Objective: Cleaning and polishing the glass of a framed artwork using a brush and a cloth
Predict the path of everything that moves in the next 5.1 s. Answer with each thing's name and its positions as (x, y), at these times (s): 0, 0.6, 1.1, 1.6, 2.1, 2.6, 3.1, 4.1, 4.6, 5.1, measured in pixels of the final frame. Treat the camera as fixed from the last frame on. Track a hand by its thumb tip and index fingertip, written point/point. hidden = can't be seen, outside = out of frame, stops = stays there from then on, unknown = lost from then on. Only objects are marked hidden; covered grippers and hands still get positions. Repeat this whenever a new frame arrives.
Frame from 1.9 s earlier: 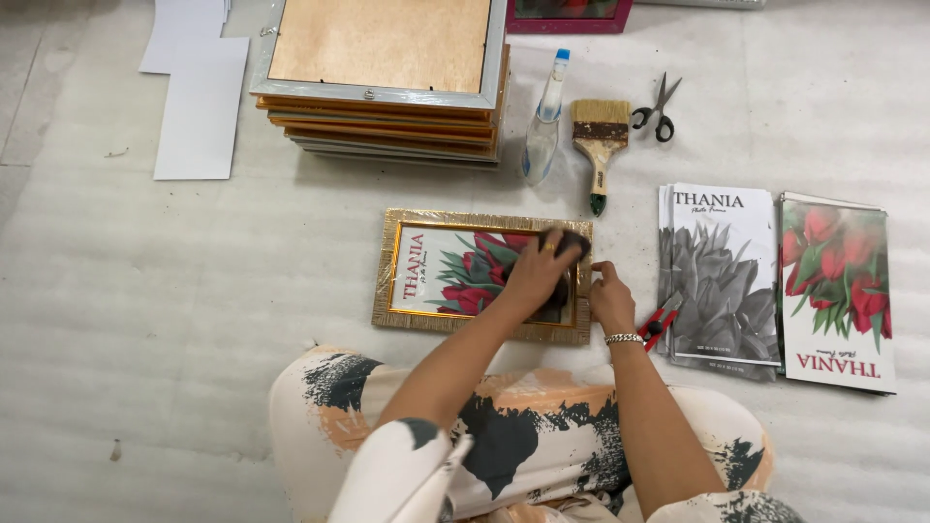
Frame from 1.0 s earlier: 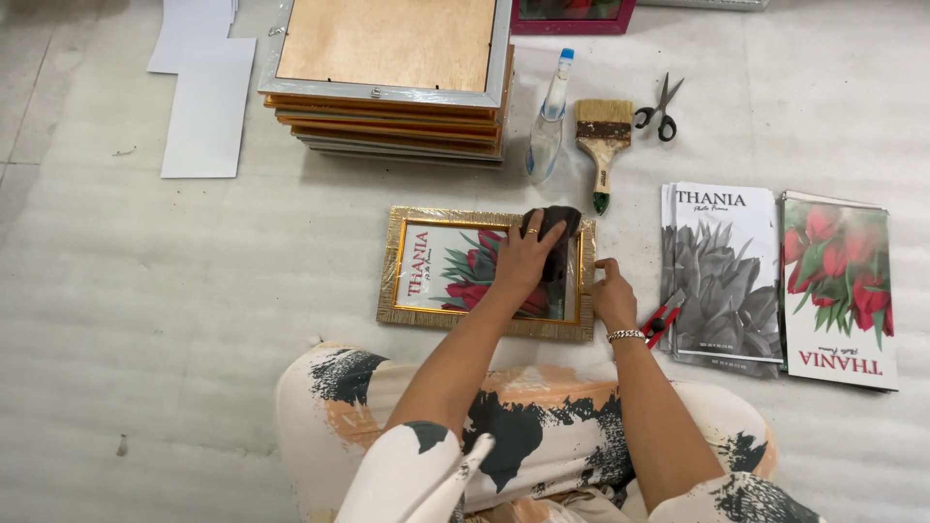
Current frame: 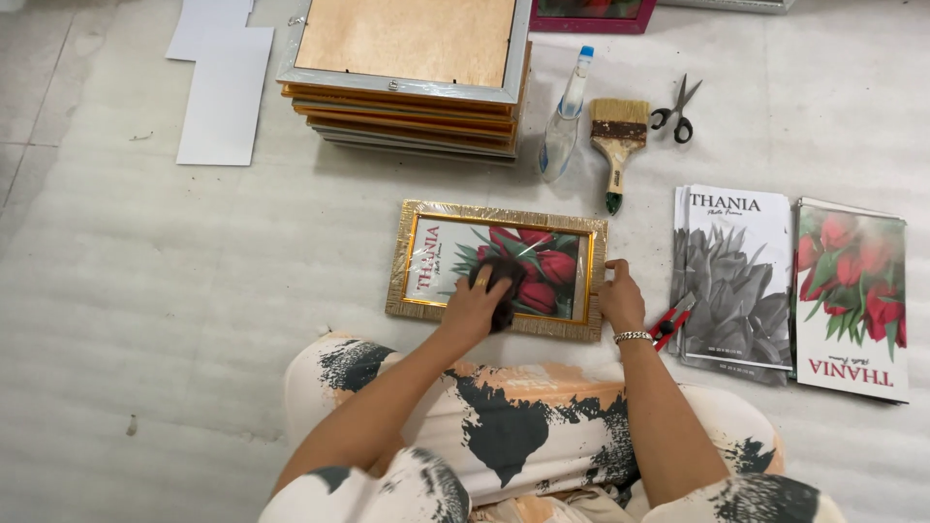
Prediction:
dark wiping cloth: (497, 286) (479, 258) (429, 232) (434, 253) (479, 305) (492, 240) (506, 239) (435, 275) (571, 301) (487, 291)
left hand: (486, 306)/(507, 278) (478, 275)/(487, 252) (428, 250)/(435, 218) (431, 271)/(436, 240) (474, 325)/(489, 299) (500, 260)/(493, 228) (498, 256)/(514, 232) (440, 296)/(443, 265) (549, 326)/(573, 299) (488, 310)/(500, 289)

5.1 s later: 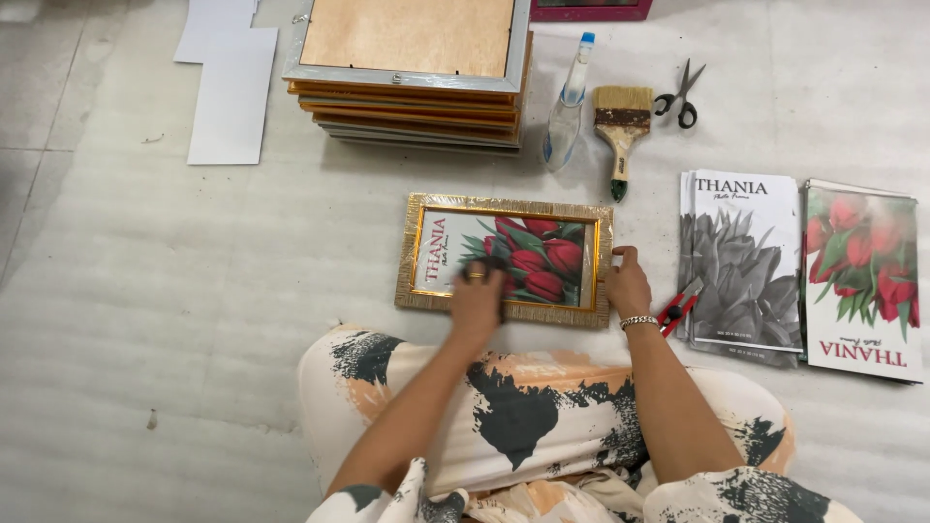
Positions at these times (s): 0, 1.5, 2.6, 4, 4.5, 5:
dark wiping cloth: (487, 279) (560, 281) (462, 231) (571, 246) (436, 240) (553, 271)
left hand: (488, 297)/(499, 276) (555, 294)/(574, 274) (469, 239)/(476, 229) (571, 258)/(579, 242) (447, 257)/(452, 231) (557, 284)/(569, 274)

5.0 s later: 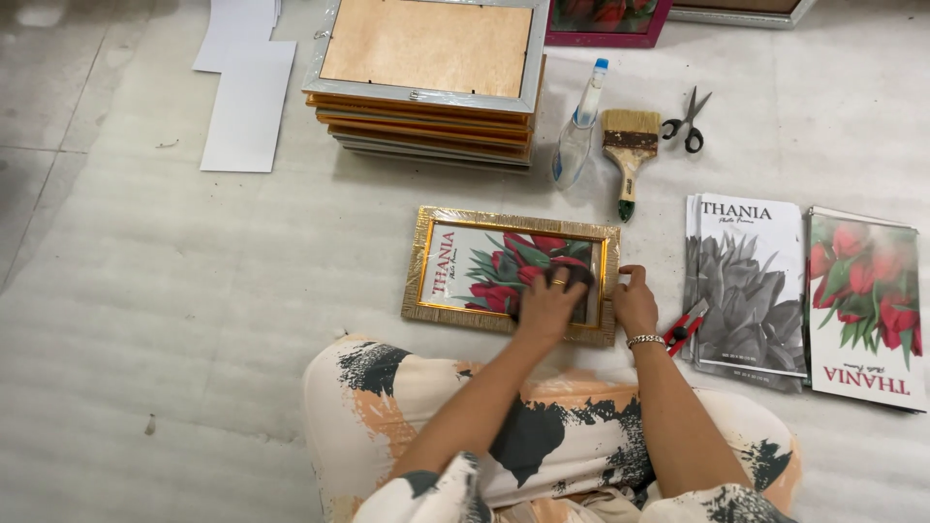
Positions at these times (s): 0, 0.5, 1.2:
dark wiping cloth: (561, 285) (482, 289) (439, 297)
left hand: (565, 298)/(577, 289) (499, 318)/(498, 287) (441, 318)/(453, 297)

